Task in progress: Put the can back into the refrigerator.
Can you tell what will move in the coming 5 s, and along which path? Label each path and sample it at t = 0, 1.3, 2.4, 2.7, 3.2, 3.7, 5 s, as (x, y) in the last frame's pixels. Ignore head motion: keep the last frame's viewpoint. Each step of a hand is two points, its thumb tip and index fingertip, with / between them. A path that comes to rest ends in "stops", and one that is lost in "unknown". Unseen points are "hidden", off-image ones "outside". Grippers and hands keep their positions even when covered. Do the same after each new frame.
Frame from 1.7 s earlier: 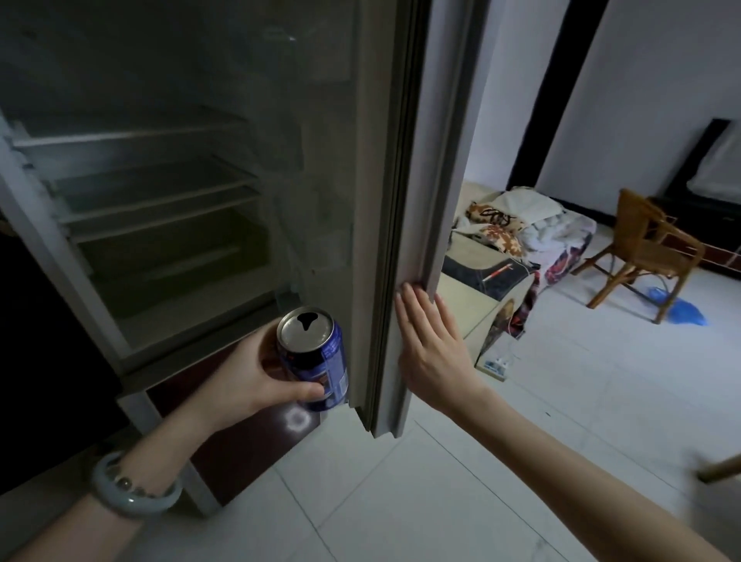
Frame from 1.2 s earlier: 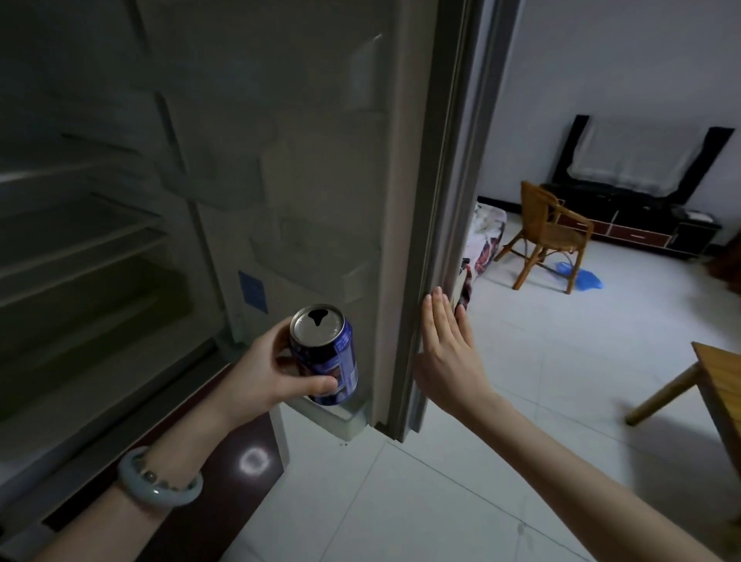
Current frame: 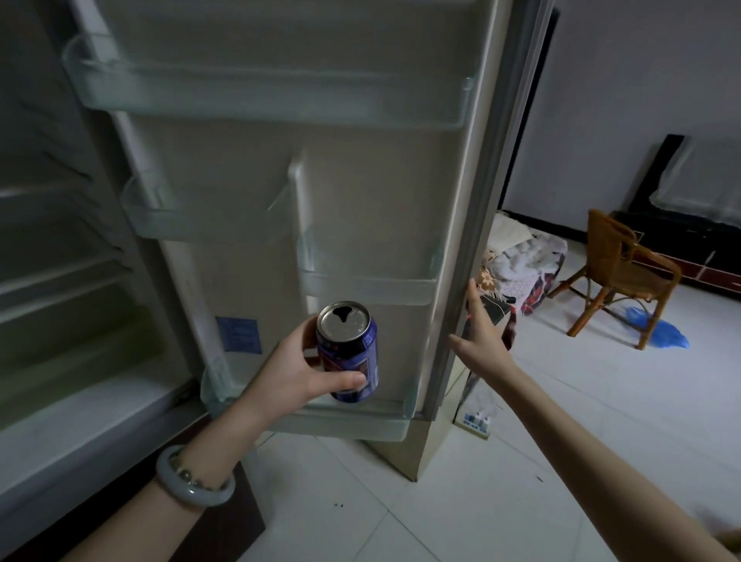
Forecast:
blue Pepsi can: (348, 353) (345, 212) (343, 234) (344, 239) (344, 239) (344, 239) hidden
dark red refrigerator door: (313, 203) (306, 196) (306, 196) (306, 196) (306, 196) (345, 214) (237, 340)
left hand: (363, 383)/(350, 326) (361, 226)/(331, 186) (359, 256)/(311, 195) (355, 266)/(312, 200) (438, 322)/(430, 263) (446, 316)/(426, 269) outside
right hand: (447, 338)/(470, 277) (348, 245)/(346, 212) (360, 253)/(368, 222) (419, 252)/(424, 214) (488, 296)/(495, 264) (498, 310)/(491, 274) outside/(268, 536)

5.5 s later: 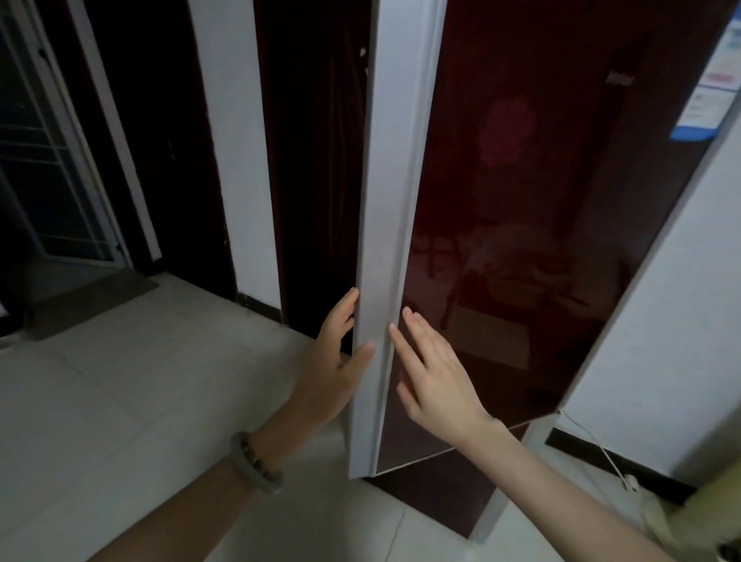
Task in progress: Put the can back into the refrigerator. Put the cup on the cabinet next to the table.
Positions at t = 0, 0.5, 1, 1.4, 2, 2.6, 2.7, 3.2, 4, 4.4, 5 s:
dark red refrigerator door: (527, 214) (462, 183) (442, 159) (431, 152) (393, 140) (393, 140) (393, 140) (393, 140) hidden hidden hidden
left hand: (377, 340)/(361, 290) (354, 278)/(344, 230) (368, 241)/(354, 208) (374, 235)/(361, 201) (375, 233)/(366, 197) (399, 285)/(418, 260) (412, 309)/(437, 285) outside unknown
right hand: (407, 382)/(397, 326) (383, 317)/(374, 271) (389, 273)/(383, 243) (394, 262)/(388, 234) (395, 261)/(393, 234) (417, 291)/(437, 266) (430, 316)/(457, 291) outside unknown

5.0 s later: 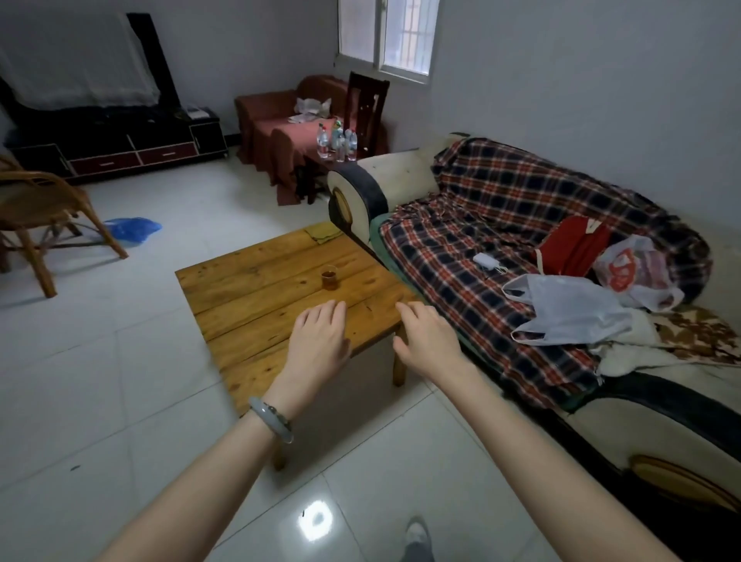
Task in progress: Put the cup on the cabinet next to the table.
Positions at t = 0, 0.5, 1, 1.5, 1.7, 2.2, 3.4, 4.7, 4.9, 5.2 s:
clear plastic cup of brown drink: (330, 279) (330, 279) (330, 279) (330, 279) (330, 279) (330, 279) (310, 234) (57, 481) outside outside
left hand: (349, 338)/(340, 300) (364, 274)/(351, 252) (336, 249)/(322, 235) (323, 247)/(305, 236) (321, 257)/(304, 249) (332, 282)/(310, 275) (323, 233)/(305, 227) (107, 443)/(29, 476) (14, 524)/outside outside
right hand: (395, 333)/(398, 300) (393, 260)/(388, 241) (362, 236)/(357, 219) (350, 229)/(344, 216) (349, 237)/(341, 225) (345, 273)/(337, 264) (334, 229)/(315, 230) (112, 423)/(63, 455) (26, 490)/outside outside

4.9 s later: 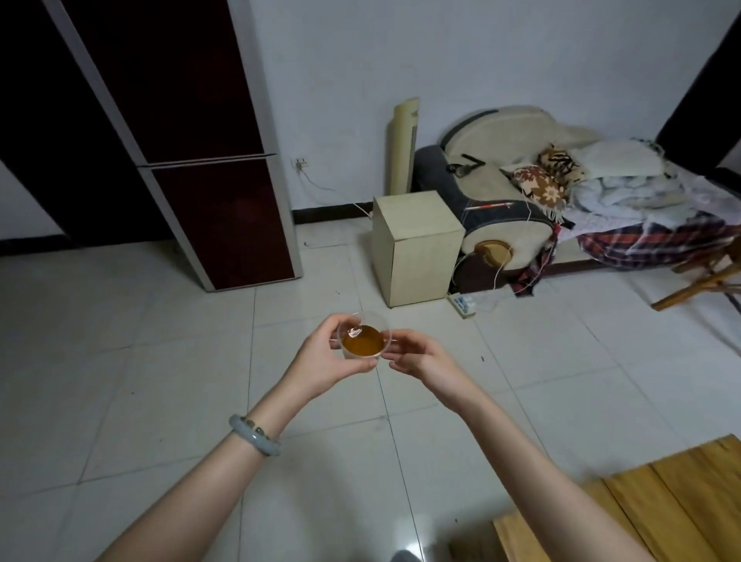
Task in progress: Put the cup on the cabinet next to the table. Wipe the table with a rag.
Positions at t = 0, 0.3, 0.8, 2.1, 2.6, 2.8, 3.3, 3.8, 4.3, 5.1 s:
clear plastic cup of brown drink: (364, 338) (337, 285) (334, 196) (377, 131) (409, 138) (414, 150) (417, 191) (419, 203) stops
left hand: (377, 364)/(362, 324) (349, 304)/(335, 273) (342, 205)/(333, 185) (375, 135)/(382, 127) (405, 143)/(416, 135) (408, 155)/(420, 149) (412, 195)/(423, 192) (414, 207)/(424, 206) (405, 206)/(419, 199) (423, 140)/(444, 129)
right hand: (400, 365)/(379, 338) (367, 305)/(349, 288) (354, 209)/(344, 199) (382, 141)/(382, 135) (411, 146)/(413, 141) (413, 157)/(417, 152) (415, 198)/(421, 192) (416, 207)/(421, 202) (416, 209)/(423, 210) (424, 140)/(442, 137)

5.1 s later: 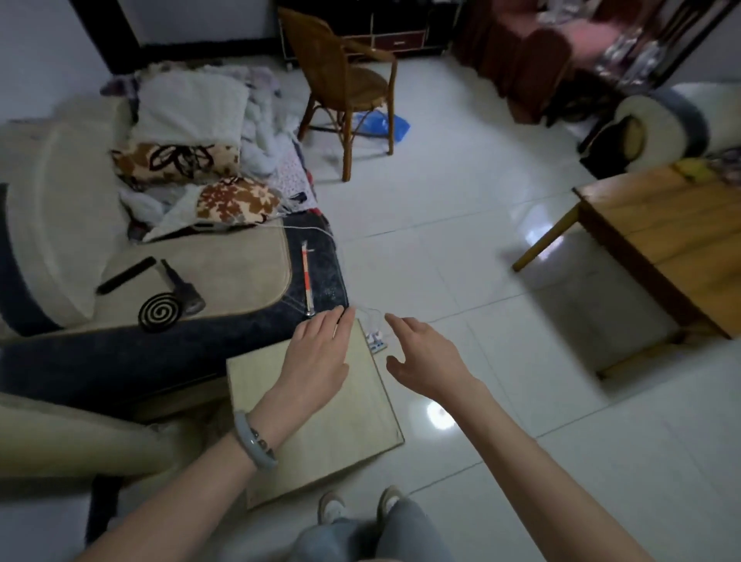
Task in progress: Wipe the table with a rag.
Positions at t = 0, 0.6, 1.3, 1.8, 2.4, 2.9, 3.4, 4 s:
left hand: (344, 359)/(348, 303) (606, 403)/(634, 348) outside outside outside outside outside outside
right hand: (388, 355)/(387, 309) (675, 417)/(691, 369) outside outside outside outside outside outside

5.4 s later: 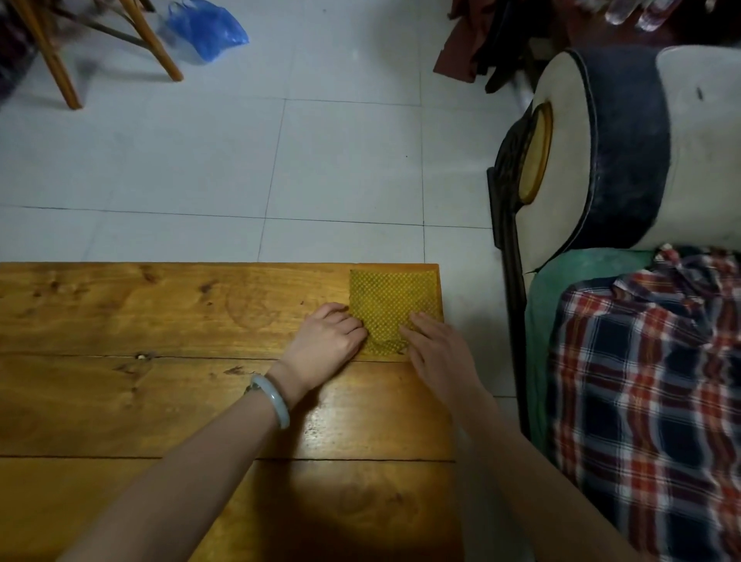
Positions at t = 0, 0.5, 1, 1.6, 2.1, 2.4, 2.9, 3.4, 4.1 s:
yellow-green rag: (394, 308) (353, 383) (347, 456) outside (374, 547) (375, 535) outside outside outside
left hand: (360, 342)/(359, 342) (320, 412)/(330, 409) outside/(134, 523) outside outside outside outside outside outside
right hand: (411, 345)/(403, 327) (337, 434)/(339, 357) (340, 498)/(326, 437) outside outside/(356, 516) (337, 550)/(356, 497) outside outside outside

